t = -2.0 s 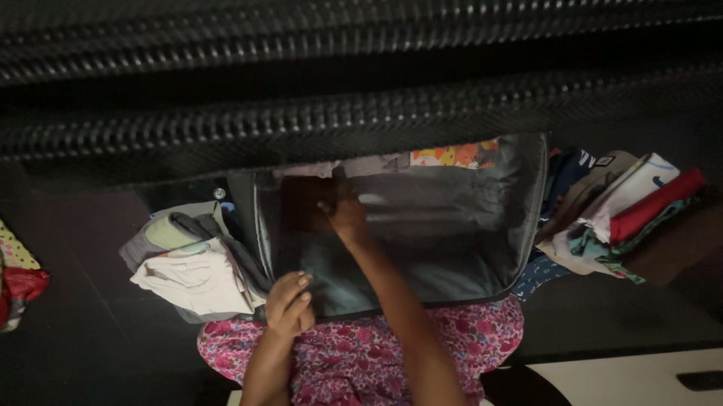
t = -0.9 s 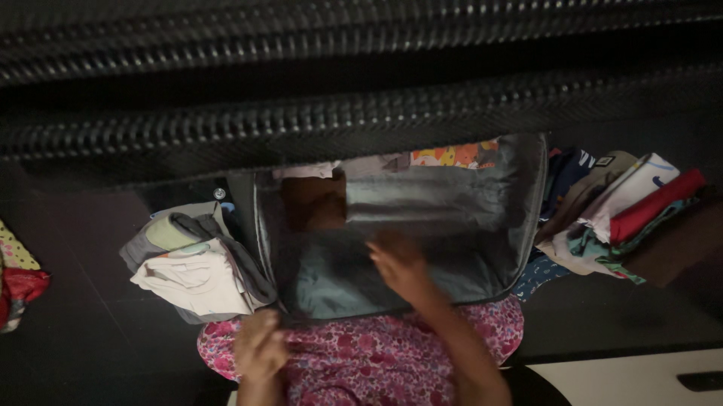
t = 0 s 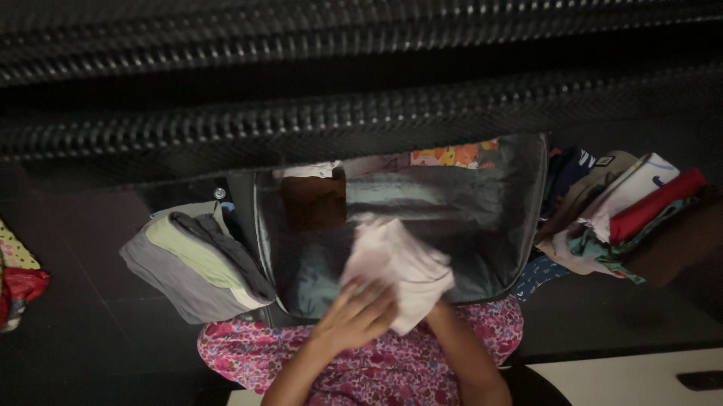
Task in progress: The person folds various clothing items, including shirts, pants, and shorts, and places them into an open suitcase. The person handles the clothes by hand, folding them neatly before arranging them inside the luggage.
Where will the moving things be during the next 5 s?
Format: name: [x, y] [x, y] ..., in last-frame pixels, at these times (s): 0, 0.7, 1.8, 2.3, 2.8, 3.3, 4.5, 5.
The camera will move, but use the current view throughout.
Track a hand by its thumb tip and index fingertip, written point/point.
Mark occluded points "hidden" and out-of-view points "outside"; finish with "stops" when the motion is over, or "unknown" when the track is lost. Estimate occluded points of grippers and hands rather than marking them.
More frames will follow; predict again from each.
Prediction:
pale pink shirt with colorful print: [398, 271] [373, 245] [398, 198] [402, 199] [400, 198] [399, 199] [400, 198] [404, 201]
left hand: [389, 316]/[389, 307] [381, 273]/[373, 230] [347, 201]/[347, 182] [344, 195]/[352, 176] [349, 182]/[349, 177] [349, 181]/[347, 177] [354, 187]/[348, 178] [351, 192]/[354, 179]
right hand: [405, 250]/[378, 240] [393, 276]/[383, 217] [417, 238]/[417, 209] [454, 220]/[458, 215] [428, 212]/[432, 207] [402, 213]/[404, 199] [442, 198]/[449, 189] [442, 208]/[457, 195]

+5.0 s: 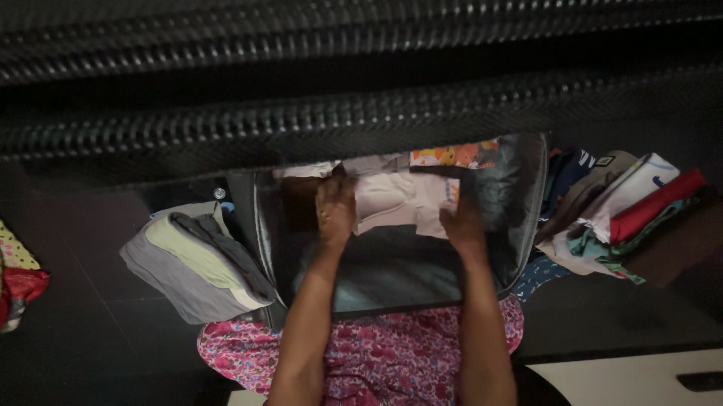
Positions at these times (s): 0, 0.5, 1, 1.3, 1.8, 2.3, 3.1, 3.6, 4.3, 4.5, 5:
pale pink shirt with colorful print: [403, 203] [381, 205] [382, 198] [376, 204] [376, 197] [379, 194] [377, 197] [378, 203] [393, 251] [385, 251] [381, 231]
left hand: [351, 193]/[353, 180] [355, 192]/[357, 182] [383, 205]/[379, 192] [360, 189]/[354, 184] [367, 205]/[347, 182] [369, 219]/[371, 201] [360, 213]/[362, 196] [361, 218]/[362, 197] [361, 245]/[363, 209] [360, 258]/[357, 215] [358, 245]/[354, 231]
right hand: [441, 209]/[456, 196] [382, 219]/[391, 206] [375, 229]/[379, 213] [393, 217]/[399, 202] [384, 222]/[384, 206] [375, 227]/[382, 204] [379, 235]/[372, 217] [387, 210]/[388, 209] [413, 270]/[410, 243] [417, 269]/[416, 241] [403, 246]/[415, 219]

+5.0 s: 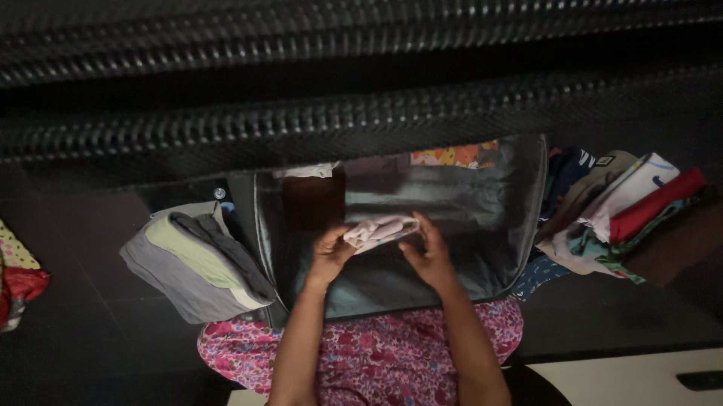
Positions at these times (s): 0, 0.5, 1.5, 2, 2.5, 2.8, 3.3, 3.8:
pale pink shirt with colorful print: [381, 231] [380, 243] [392, 216] [391, 229] [389, 231] [387, 218] [385, 215] [386, 211]
left hand: [358, 245]/[354, 231] [378, 231]/[377, 212] [378, 243]/[382, 232] [372, 266]/[382, 267] [375, 259]/[386, 259] [369, 224]/[373, 222] [365, 208]/[345, 191] [372, 217]/[359, 193]
right hand: [403, 246]/[415, 219] [396, 238]/[398, 225] [421, 235]/[414, 235] [425, 204]/[423, 193] [405, 209]/[397, 194] [424, 197]/[421, 202] [410, 204]/[410, 200] [403, 208]/[408, 190]

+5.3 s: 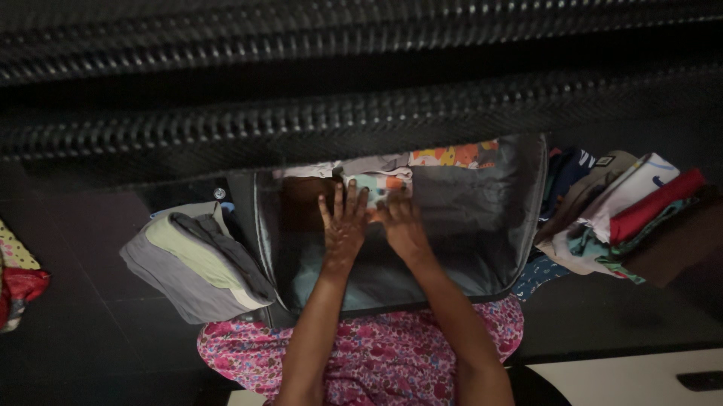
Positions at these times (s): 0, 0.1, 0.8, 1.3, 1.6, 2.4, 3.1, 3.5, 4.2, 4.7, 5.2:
gray pants with pale green panels: [197, 264] [197, 264] [195, 263] [310, 334] [399, 277] [374, 232] [400, 204] [397, 204] [397, 204] [397, 204] [389, 199]
left hand: [371, 211]/[364, 188] [371, 210]/[365, 187] [252, 311]/[217, 293] [271, 366]/[268, 334] [336, 278]/[342, 259] [360, 282]/[355, 247] [324, 221]/[313, 205] [340, 218]/[316, 201] [341, 219]/[323, 201] [342, 219]/[322, 200] [337, 218]/[311, 203]
right hand: [385, 217]/[381, 201] [384, 220]/[379, 201] [414, 225]/[404, 207] [400, 248]/[399, 227] [462, 264]/[438, 245] [391, 277]/[392, 252] [492, 190]/[506, 176] [420, 202]/[450, 175] [435, 199]/[452, 176] [440, 191]/[449, 171] [376, 219]/[387, 188]

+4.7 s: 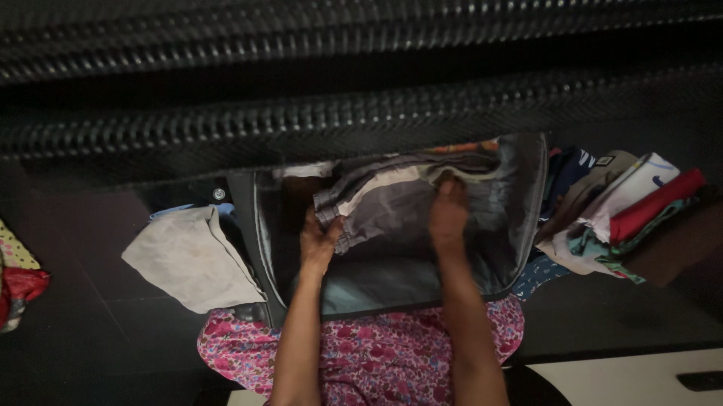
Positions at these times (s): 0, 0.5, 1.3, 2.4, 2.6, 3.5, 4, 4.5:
gray pants with pale green panels: [398, 203] [390, 198] [392, 197] [344, 211] [345, 215] [396, 239] [363, 268] [431, 236]
left hand: [342, 218]/[323, 199] [338, 217]/[312, 202] [395, 235]/[397, 200] [312, 198]/[296, 193] [308, 203]/[295, 198] [342, 224]/[337, 212] [313, 250]/[351, 230] [393, 260]/[397, 211]
right hand: [441, 190]/[449, 170] [376, 218]/[388, 187] [454, 190]/[457, 180] [370, 219]/[377, 192] [362, 230]/[373, 190] [402, 269]/[421, 244] [394, 299]/[419, 276] [464, 244]/[474, 235]

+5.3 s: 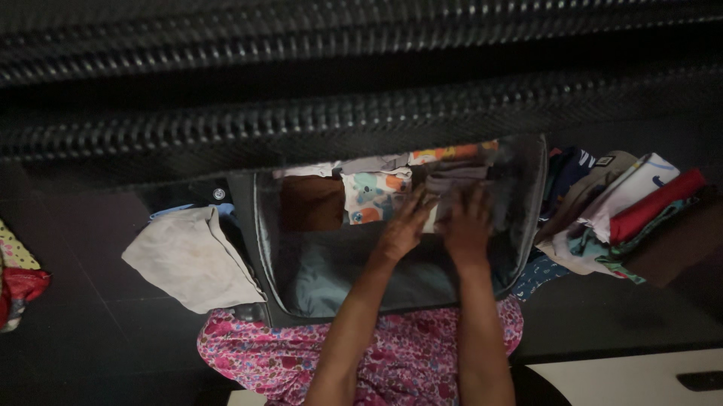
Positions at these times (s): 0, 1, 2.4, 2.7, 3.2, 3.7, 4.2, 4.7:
light gray garment: [190, 259] [190, 259] [381, 295] [389, 283] [373, 253] [377, 259] [436, 310] [415, 264]
left hand: [424, 219]/[436, 198] [418, 228]/[424, 207] [340, 294]/[333, 270] [398, 314]/[383, 267] [359, 277]/[345, 245] [404, 317]/[396, 304] [433, 371]/[441, 373] [409, 318]/[418, 301]
right hand: [438, 227]/[457, 188] [445, 228]/[457, 198] [418, 275]/[390, 258] [417, 287]/[405, 258] [409, 290]/[412, 264] [431, 309]/[440, 279] [429, 359]/[434, 355] [434, 325]/[432, 312]

